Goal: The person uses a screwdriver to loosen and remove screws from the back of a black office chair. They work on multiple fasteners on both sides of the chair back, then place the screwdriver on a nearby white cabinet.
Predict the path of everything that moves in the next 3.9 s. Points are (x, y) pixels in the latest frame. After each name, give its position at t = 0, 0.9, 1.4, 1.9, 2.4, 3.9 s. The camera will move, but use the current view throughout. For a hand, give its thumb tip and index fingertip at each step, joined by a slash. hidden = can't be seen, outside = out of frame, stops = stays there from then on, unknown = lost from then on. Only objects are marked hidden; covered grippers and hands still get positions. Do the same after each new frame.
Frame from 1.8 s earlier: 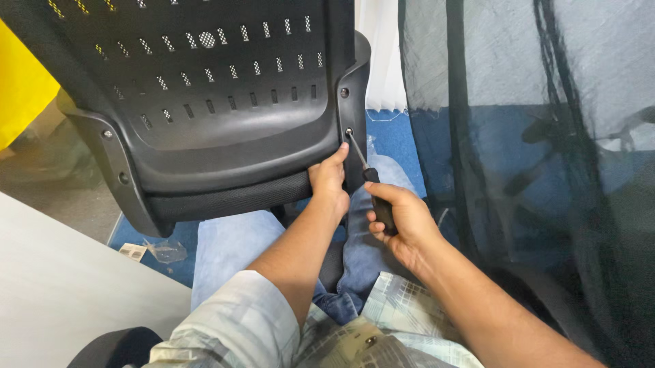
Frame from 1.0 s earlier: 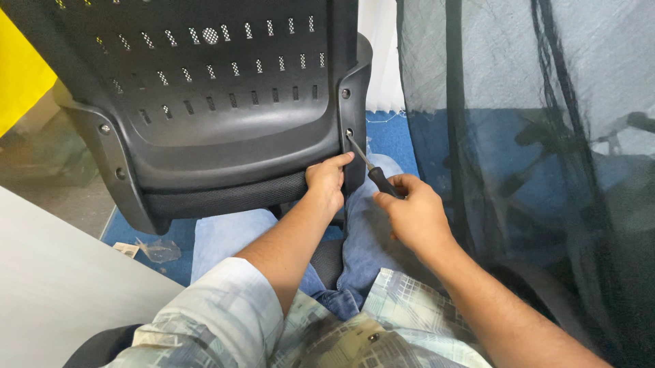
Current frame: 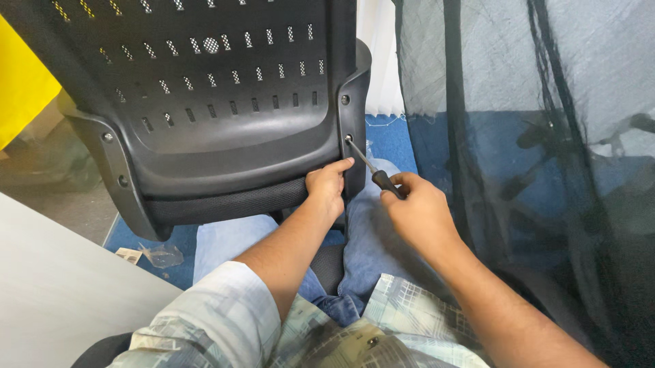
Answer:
black-handled screwdriver: (382, 180) (384, 172) (381, 176) (377, 175) (370, 174) (376, 176)
right hand: (387, 192)/(395, 181) (390, 190)/(401, 177) (383, 199)/(396, 191) (382, 174)/(376, 183) (372, 170)/(365, 180) (380, 173)/(381, 183)

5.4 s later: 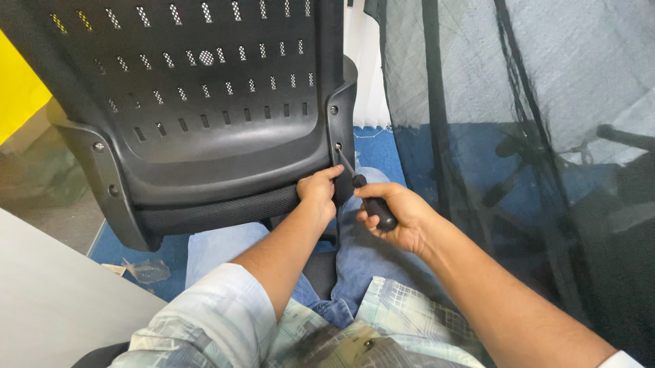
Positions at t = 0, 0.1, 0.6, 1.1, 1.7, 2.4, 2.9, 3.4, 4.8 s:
black-handled screwdriver: (361, 184) (363, 186) (362, 186) (360, 187) (363, 190) (362, 176) (374, 190) (371, 190) (366, 186)
right hand: (358, 188)/(362, 196) (359, 192)/(362, 199) (363, 185)/(365, 197) (366, 184)/(352, 192) (367, 193)/(363, 206) (362, 186)/(372, 195) (377, 211)/(382, 193) (373, 208)/(380, 186) (371, 196)/(374, 211)

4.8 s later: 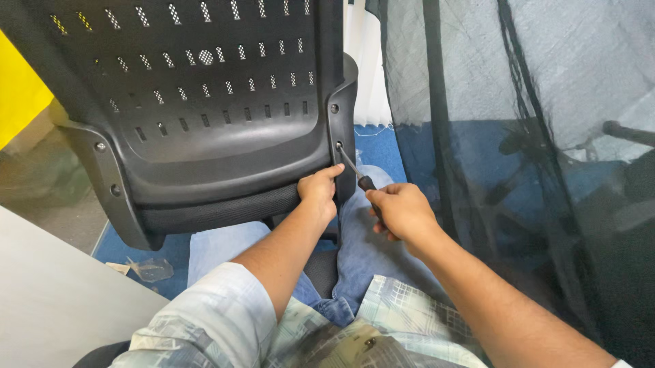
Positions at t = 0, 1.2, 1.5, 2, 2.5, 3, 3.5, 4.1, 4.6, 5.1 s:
right hand: (372, 195)/(375, 209) (373, 197)/(383, 201) (370, 175)/(355, 186) (375, 204)/(384, 211) (364, 194)/(366, 203) (378, 182)/(364, 197) (364, 206)/(366, 203) (366, 193)/(373, 196) (368, 180)/(354, 199) (364, 185)/(350, 195)

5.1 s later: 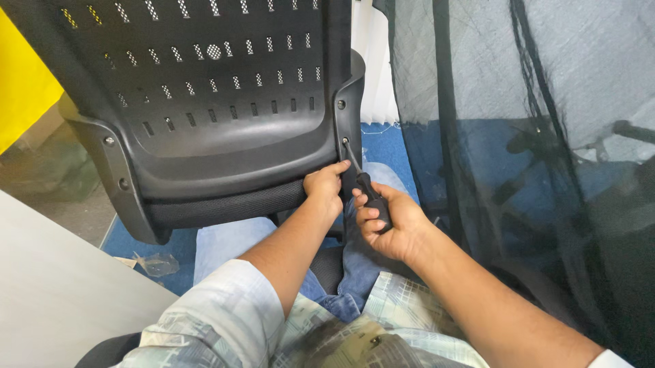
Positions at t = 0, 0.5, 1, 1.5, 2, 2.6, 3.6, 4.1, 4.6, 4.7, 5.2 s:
black-handled screwdriver: (365, 184) (368, 172) (380, 181) (376, 181) (375, 182) (373, 181) (371, 179) (372, 185) (374, 183) (371, 186) (369, 185)
right hand: (370, 181)/(356, 190) (374, 180)/(381, 192) (383, 194)/(387, 187) (383, 193)/(384, 196) (376, 191)/(379, 200) (374, 187)/(377, 196) (376, 180)/(366, 189) (374, 193)/(375, 208) (372, 190)/(375, 195) (376, 195)/(375, 205) (369, 196)/(372, 202)

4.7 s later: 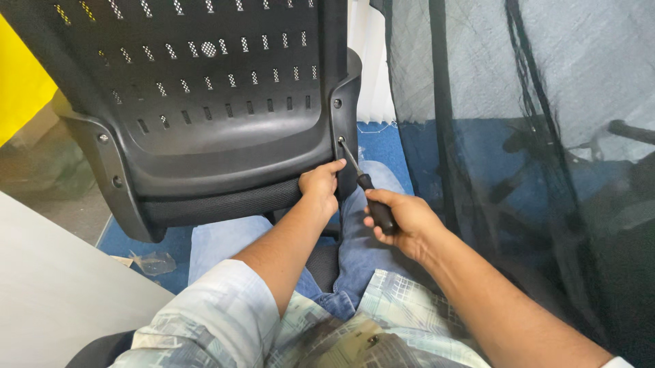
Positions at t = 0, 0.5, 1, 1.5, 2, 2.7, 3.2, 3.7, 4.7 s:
right hand: (372, 193)/(371, 204) (365, 194)/(368, 200) (374, 173)/(361, 183) (377, 192)/(382, 207) (368, 193)/(373, 197) (377, 178)/(378, 188) (376, 177)/(363, 187) (370, 183)/(363, 196) (370, 182)/(367, 190)

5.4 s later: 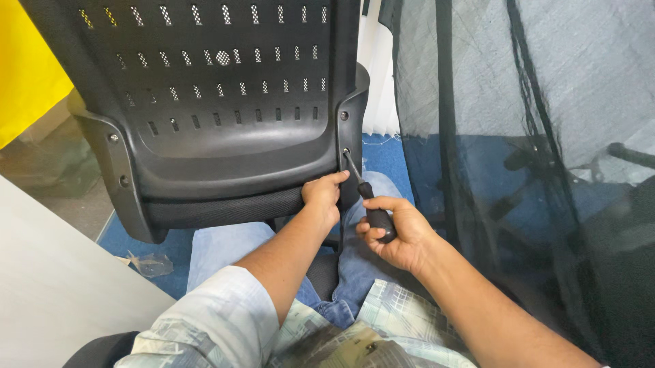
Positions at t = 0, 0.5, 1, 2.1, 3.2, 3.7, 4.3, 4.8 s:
right hand: (368, 201)/(370, 210) (385, 190)/(365, 205) (371, 204)/(378, 211) (375, 201)/(372, 208) (369, 205)/(364, 219) (368, 196)/(373, 205) (365, 195)/(372, 200) (382, 189)/(376, 205)

